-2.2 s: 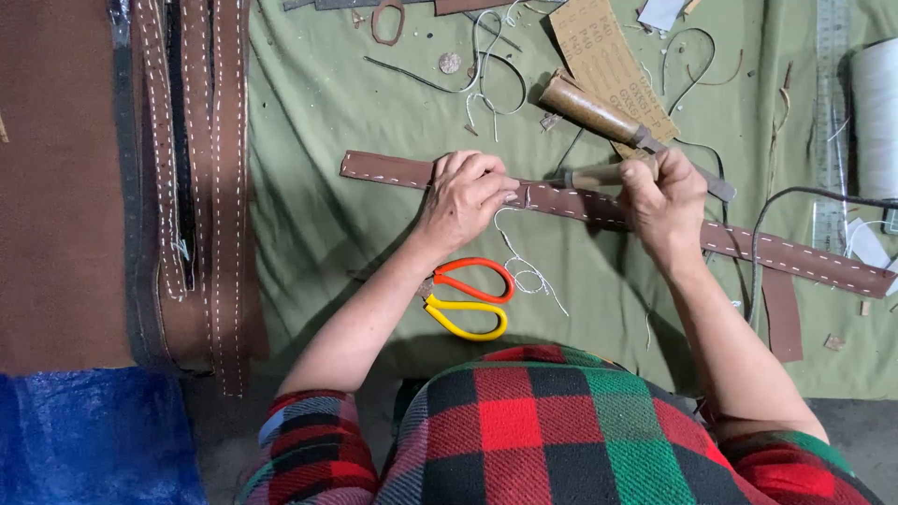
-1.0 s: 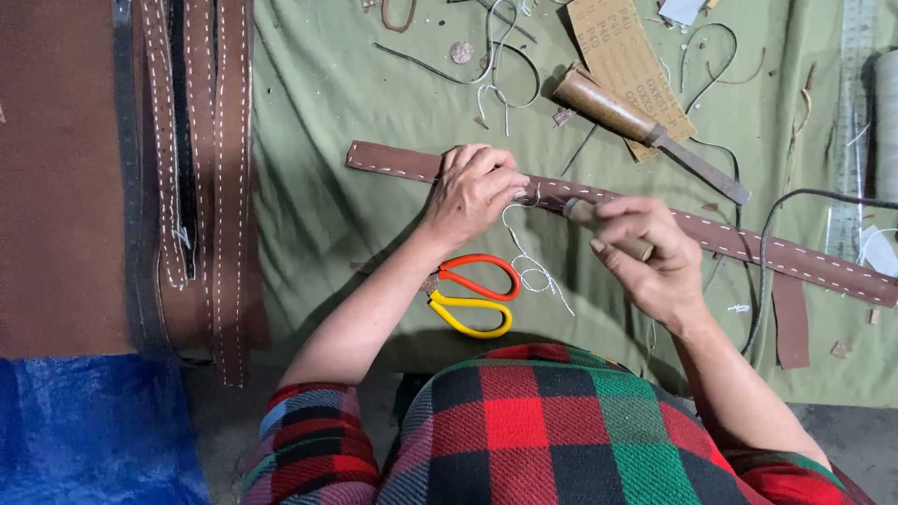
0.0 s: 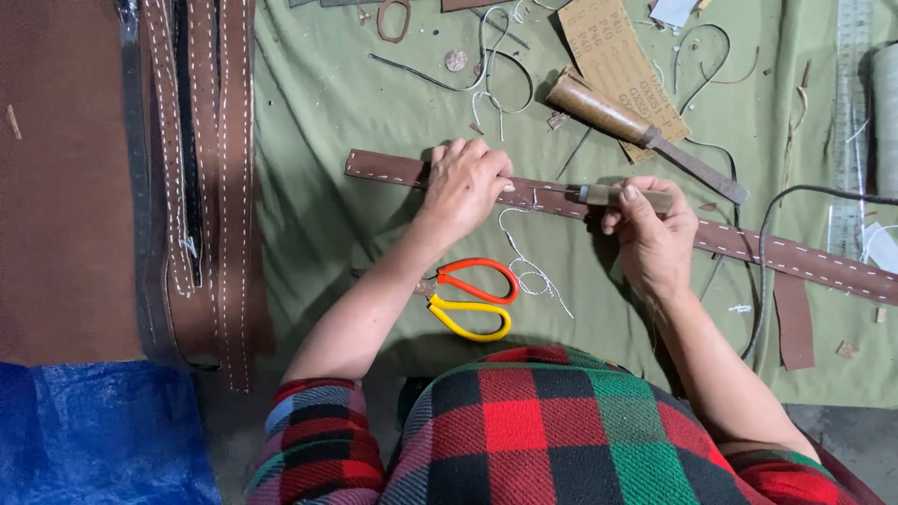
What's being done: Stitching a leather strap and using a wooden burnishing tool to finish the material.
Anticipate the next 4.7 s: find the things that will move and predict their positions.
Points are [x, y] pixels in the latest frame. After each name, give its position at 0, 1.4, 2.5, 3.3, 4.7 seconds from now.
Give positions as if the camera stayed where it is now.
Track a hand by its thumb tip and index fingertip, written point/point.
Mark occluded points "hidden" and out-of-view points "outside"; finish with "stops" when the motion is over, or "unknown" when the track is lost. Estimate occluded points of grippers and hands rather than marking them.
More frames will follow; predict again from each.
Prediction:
stitched brown leather strap: [617, 213] [634, 219] [633, 217] [635, 219] [640, 213]
left hand: [506, 185]/[502, 179] [492, 171]/[494, 179] [488, 176]/[487, 185] [490, 188]/[487, 194] [512, 169]/[509, 172]

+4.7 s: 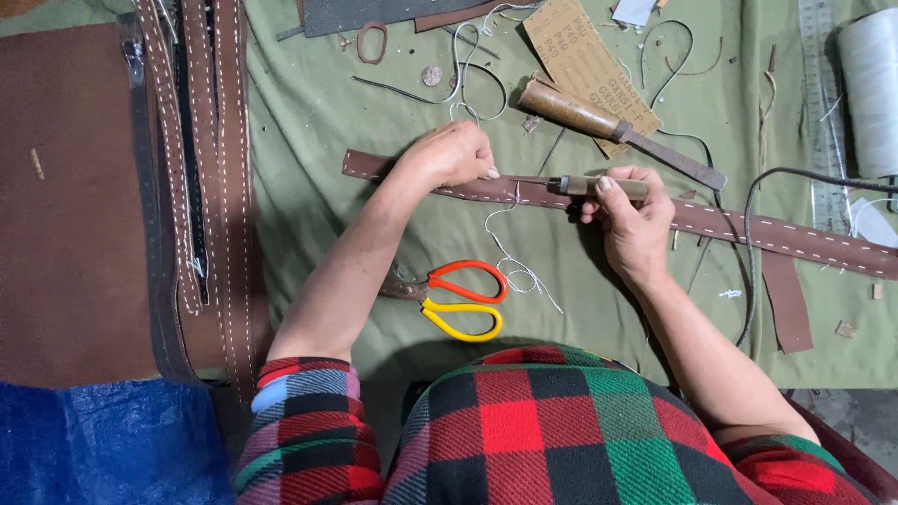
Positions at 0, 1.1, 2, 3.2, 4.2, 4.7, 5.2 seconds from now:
wooden-handled awl: [581, 185] [601, 175] [576, 158] [517, 138] [578, 156] [572, 158] [564, 149]
stitched brown leather strap: [617, 206] [605, 202] [598, 199] [601, 206] [600, 203] stops
right hand: [599, 176]/[608, 173] [621, 164]/[630, 165] [568, 154]/[591, 143] [504, 149]/[524, 133] [595, 135]/[604, 139] [585, 137]/[596, 141] [550, 148]/[572, 132]

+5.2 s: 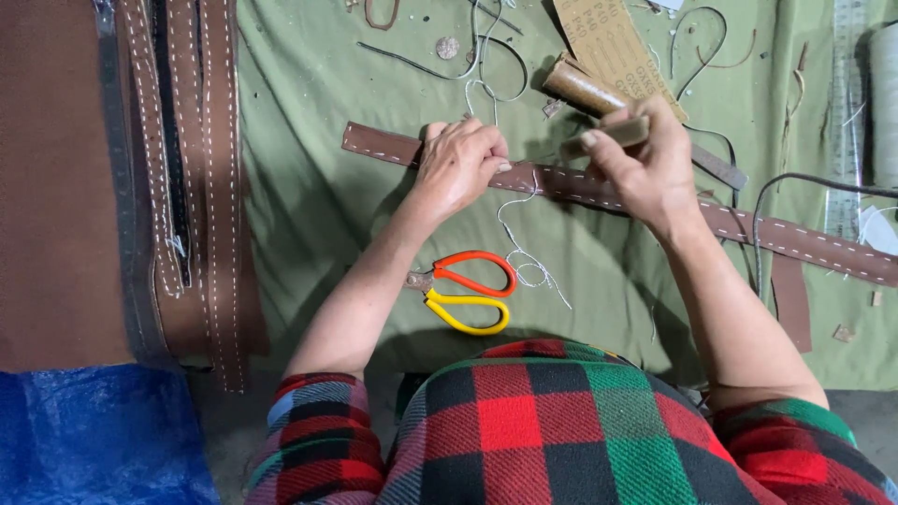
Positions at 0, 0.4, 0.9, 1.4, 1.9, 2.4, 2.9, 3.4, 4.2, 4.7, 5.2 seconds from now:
wooden-handled awl: [595, 140] [546, 117] [530, 129] [523, 135] [517, 149] [511, 127] [523, 139] [521, 137] [574, 155] [579, 189] [619, 178]
chisel with thick wooden handle: [634, 116] [634, 116] [637, 116] [722, 19] [592, 145] [643, 91] [595, 93] [639, 103] [637, 118] stops
left hand: [504, 165]/[499, 159] [525, 165]/[546, 112] [540, 151]/[531, 134] [539, 156]/[529, 140] [522, 159]/[501, 179] [532, 149]/[526, 132] [531, 153]/[531, 135] [540, 158]/[529, 141] [499, 185]/[504, 171] stops
right hand: [581, 139]/[605, 122] [530, 140]/[550, 102] [616, 131]/[635, 105] [705, 117]/[760, 71] [572, 181]/[566, 99] [618, 107]/[642, 63] [594, 143]/[584, 98] [625, 117]/[634, 76] [585, 164]/[616, 128] [601, 215]/[593, 209] [652, 177]/[661, 167]

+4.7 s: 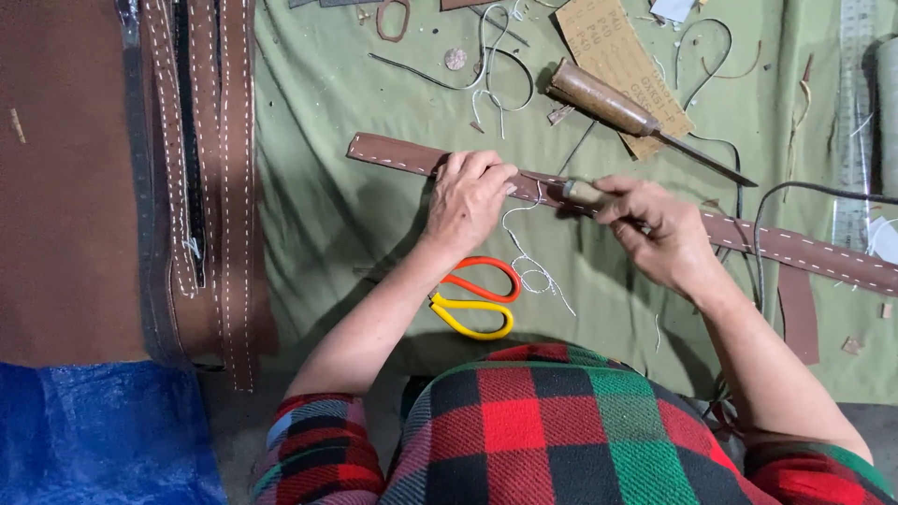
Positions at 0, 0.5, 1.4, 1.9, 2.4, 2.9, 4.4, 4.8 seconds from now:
wooden-handled awl: [586, 194] [627, 183] [586, 182] [581, 174] [535, 135] [527, 142] [522, 154] [524, 154]
chisel with thick wooden handle: [645, 126] [645, 126] [645, 126] [645, 126] [645, 126] [636, 114] [645, 86] [640, 134]
left hand: [509, 187]/[514, 172] [508, 185]/[511, 169] [510, 186]/[505, 169] [511, 185]/[503, 163] [540, 178]/[514, 111] [538, 162]/[526, 132] [535, 172]/[522, 140] [536, 167]/[522, 153]
right hand: [609, 220]/[600, 214] [660, 182]/[669, 173] [608, 178]/[617, 167] [603, 166]/[613, 159] [515, 147]/[528, 137] [612, 135]/[629, 81] [611, 94]/[624, 74] [535, 181]/[532, 98]

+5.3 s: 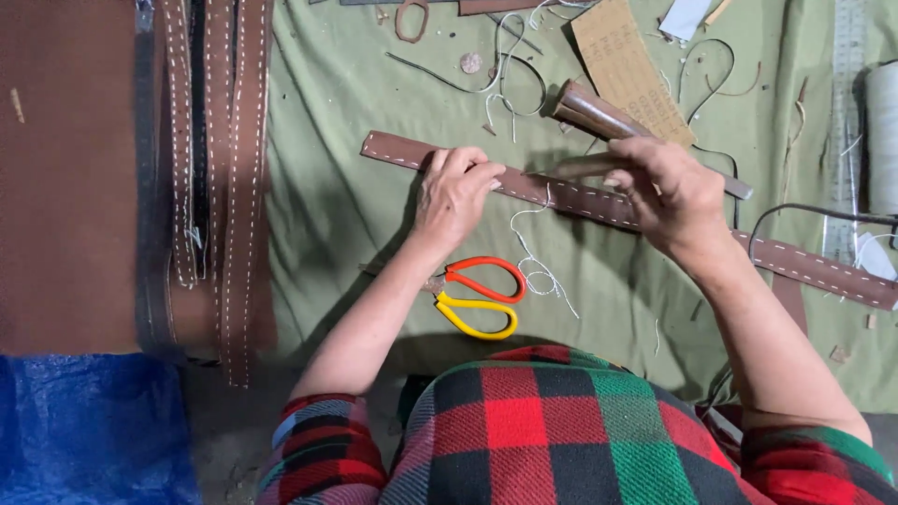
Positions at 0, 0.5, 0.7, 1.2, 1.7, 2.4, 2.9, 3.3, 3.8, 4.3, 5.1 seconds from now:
wooden-handled awl: [582, 167] [595, 179] [587, 185] [583, 186] [592, 172] [608, 170] [592, 168] [593, 167] [556, 136] [550, 142] [525, 149]
chisel with thick wooden handle: [645, 136] [645, 136] [645, 136] [645, 136] [645, 136] [645, 136] [645, 136] [645, 136] [645, 136] [645, 136] [756, 73]
left hand: [494, 182]/[499, 173] [493, 178]/[501, 170] [495, 178]/[500, 169] [494, 179]/[499, 169] [495, 180]/[500, 169] [495, 180]/[500, 170] [495, 179]/[500, 169] [495, 180]/[502, 169] [506, 183]/[500, 136] [528, 163]/[532, 117] [542, 167]/[527, 136]
right hand: [607, 170]/[609, 149] [629, 189]/[643, 173] [607, 208]/[612, 198] [597, 205]/[603, 202] [582, 180]/[605, 154] [607, 167]/[617, 155] [589, 164]/[597, 154] [586, 162]/[597, 151] [523, 159]/[533, 134] [527, 170]/[534, 140] [740, 125]/[739, 78]

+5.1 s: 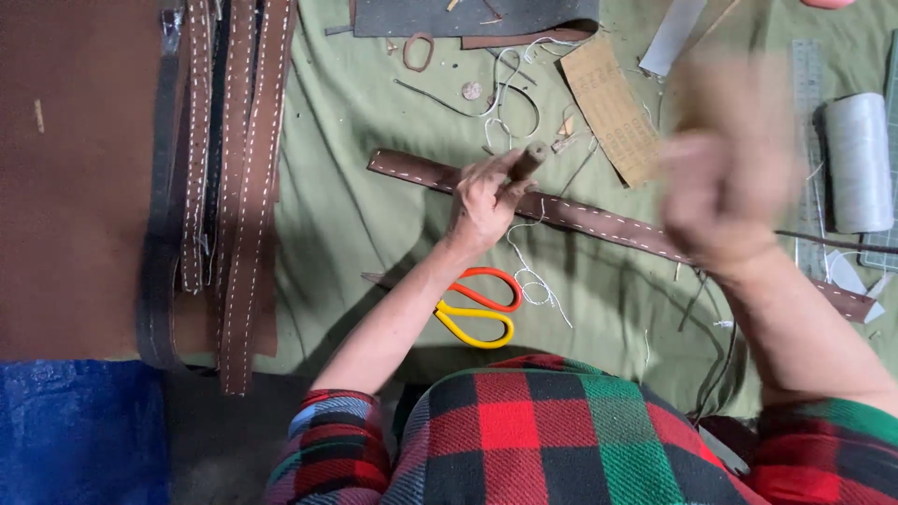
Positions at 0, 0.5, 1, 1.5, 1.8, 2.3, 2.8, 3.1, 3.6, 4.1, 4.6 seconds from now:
wooden-handled awl: [523, 166] [524, 171] [522, 166] [524, 164] [521, 164] [524, 181] [577, 184] [576, 193] [553, 215] [575, 190] [567, 190]
chisel with thick wooden handle: [723, 91] [589, 158] [728, 106] [627, 128] [622, 136] [625, 146] stops
left hand: [539, 182]/[526, 153] [535, 183]/[527, 168] [530, 183]/[519, 154] [529, 184]/[511, 184] [529, 184]/[517, 156] [504, 190]/[509, 186] [487, 185]/[491, 182] stops
right hand: [712, 136]/[709, 96] [580, 192]/[571, 123] [700, 142]/[732, 57] [609, 137]/[625, 95] [613, 152]/[622, 115] [521, 194]/[523, 159] [601, 182]/[610, 168] [587, 206]/[600, 201] [553, 245]/[543, 246] [601, 188]/[596, 181] [585, 186]/[582, 178]

